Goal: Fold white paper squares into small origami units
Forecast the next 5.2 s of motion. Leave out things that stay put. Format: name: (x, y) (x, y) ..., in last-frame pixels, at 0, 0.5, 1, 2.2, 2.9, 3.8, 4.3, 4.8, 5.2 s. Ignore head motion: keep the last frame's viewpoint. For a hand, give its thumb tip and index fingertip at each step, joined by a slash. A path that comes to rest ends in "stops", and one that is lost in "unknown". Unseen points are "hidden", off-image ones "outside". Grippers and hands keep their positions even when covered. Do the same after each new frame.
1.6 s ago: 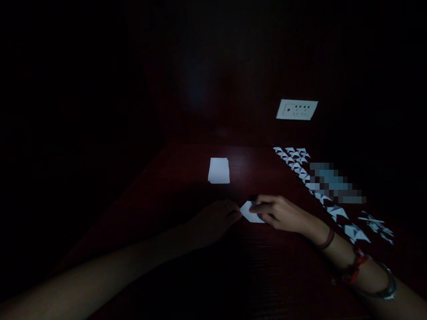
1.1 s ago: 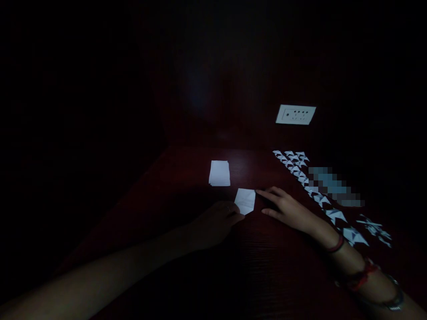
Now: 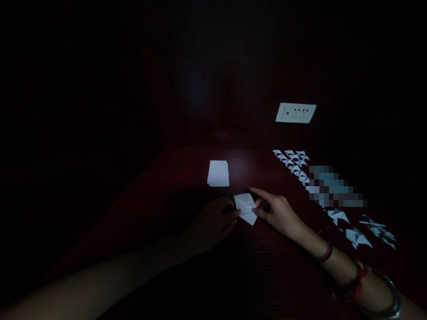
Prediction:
partly folded white paper: (246, 208) (246, 211) (243, 215) (247, 219) (250, 220) (249, 220) (250, 219) (251, 221) (252, 215)
left hand: (235, 221)/(242, 211) (237, 224)/(244, 213) (237, 226)/(244, 218) (239, 240)/(249, 232) (236, 243)/(249, 234) (236, 249)/(252, 233) (237, 248)/(252, 232) (237, 245)/(255, 230) (237, 218)/(241, 198)
right hand: (256, 210)/(249, 189) (254, 212)/(246, 191) (254, 219)/(243, 197) (256, 215)/(244, 201) (254, 215)/(252, 221) (252, 214)/(243, 208) (253, 210)/(245, 203) (255, 211)/(251, 212) (265, 208)/(264, 211)

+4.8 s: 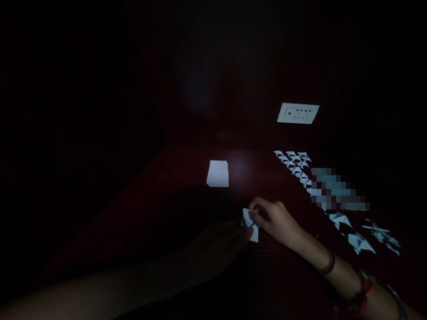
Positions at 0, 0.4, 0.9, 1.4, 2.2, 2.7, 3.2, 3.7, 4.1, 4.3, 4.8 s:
partly folded white paper: (250, 223) (252, 218) (244, 221) (244, 223) (244, 218) (243, 215) (240, 219) (243, 216) (242, 216) (242, 218) (244, 230)
left hand: (235, 248)/(254, 233) (235, 220)/(240, 200) (239, 223)/(242, 210) (237, 227)/(238, 204) (236, 223)/(239, 209) (233, 221)/(238, 217) (233, 223)/(238, 218) (229, 214)/(233, 216) (233, 212)/(237, 211) (233, 213)/(239, 213) (243, 243)/(234, 226)
right hand: (254, 213)/(250, 214) (265, 211)/(264, 214) (260, 226)/(251, 229) (258, 225)/(248, 226) (257, 221)/(251, 218) (257, 219)/(248, 216) (253, 222)/(245, 219) (274, 205)/(267, 195) (257, 212)/(251, 189) (256, 213)/(249, 195) (254, 219)/(243, 208)

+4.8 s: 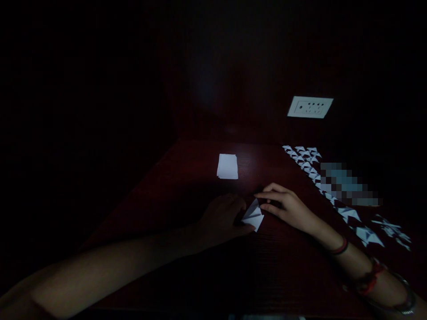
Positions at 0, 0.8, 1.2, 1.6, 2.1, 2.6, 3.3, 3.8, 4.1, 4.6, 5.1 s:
partly folded white paper: (254, 216) (261, 205) (258, 204) (258, 202) (257, 203) (261, 206) (263, 210) (263, 211) (263, 211) (264, 210) (254, 212)
left hand: (252, 227)/(245, 212) (248, 218)/(257, 214) (243, 218)/(256, 212) (245, 219)/(255, 213) (245, 219)/(256, 213) (248, 225)/(260, 218) (244, 220)/(258, 212) (249, 220)/(259, 197) (249, 220)/(259, 211) (250, 218)/(262, 206) (247, 209)/(250, 207)
right hand: (263, 207)/(253, 197) (263, 197)/(259, 188) (267, 203)/(259, 187) (268, 199)/(264, 185) (269, 202)/(262, 182) (268, 205)/(259, 191) (269, 205)/(261, 203) (265, 206)/(259, 206) (265, 206)/(260, 205) (265, 207)/(259, 199) (259, 209)/(254, 202)

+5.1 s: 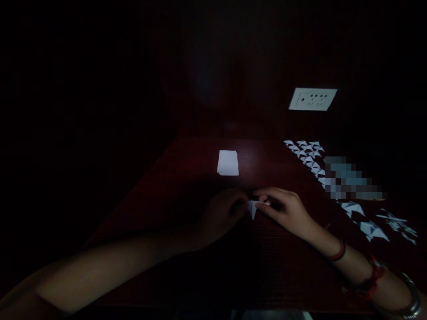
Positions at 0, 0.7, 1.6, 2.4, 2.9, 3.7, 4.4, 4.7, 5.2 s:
left hand: (247, 205)/(250, 204) (247, 208)/(256, 203) (243, 205)/(250, 202) (247, 204)/(248, 204) (253, 213)/(250, 199) (246, 214)/(253, 212) (247, 227)/(255, 219) (242, 225)/(251, 217) (242, 226)/(256, 214)
right hand: (259, 205)/(254, 198) (259, 202)/(255, 202) (255, 202)/(249, 198) (258, 199)/(255, 202) (263, 195)/(262, 202) (258, 206)/(254, 209) (265, 218)/(254, 217) (264, 221)/(251, 215) (266, 218)/(253, 211)

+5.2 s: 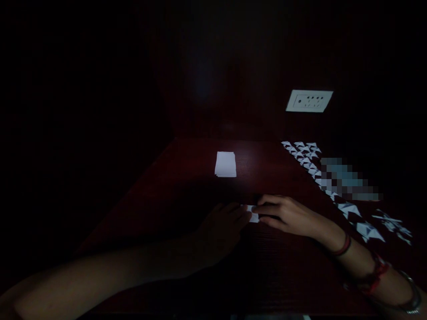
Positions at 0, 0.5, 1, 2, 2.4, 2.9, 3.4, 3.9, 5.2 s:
left hand: (240, 229)/(254, 216) (240, 226)/(257, 216) (237, 228)/(257, 217) (239, 223)/(257, 216) (238, 220)/(257, 212) (240, 220)/(258, 211) (240, 224)/(257, 218) (239, 227)/(257, 224) (242, 225)/(259, 224)
right hand: (264, 221)/(252, 214) (268, 219)/(254, 212) (269, 217)/(257, 215) (271, 218)/(260, 217) (270, 219)/(259, 215) (272, 217)/(260, 212) (272, 219)/(260, 214) (274, 221)/(264, 221) (266, 212)/(261, 214)

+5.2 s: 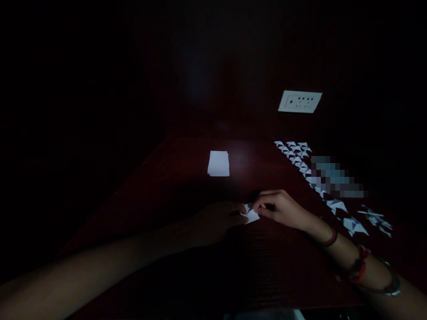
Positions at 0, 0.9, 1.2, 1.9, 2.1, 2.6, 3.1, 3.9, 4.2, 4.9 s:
right hand: (258, 211)/(253, 213) (264, 217)/(255, 222) (266, 219)/(256, 223) (265, 217)/(254, 220) (267, 217)/(257, 221) (265, 216)/(251, 218) (266, 215)/(255, 218) (271, 210)/(258, 211) (267, 214)/(254, 214) (267, 215)/(252, 214)

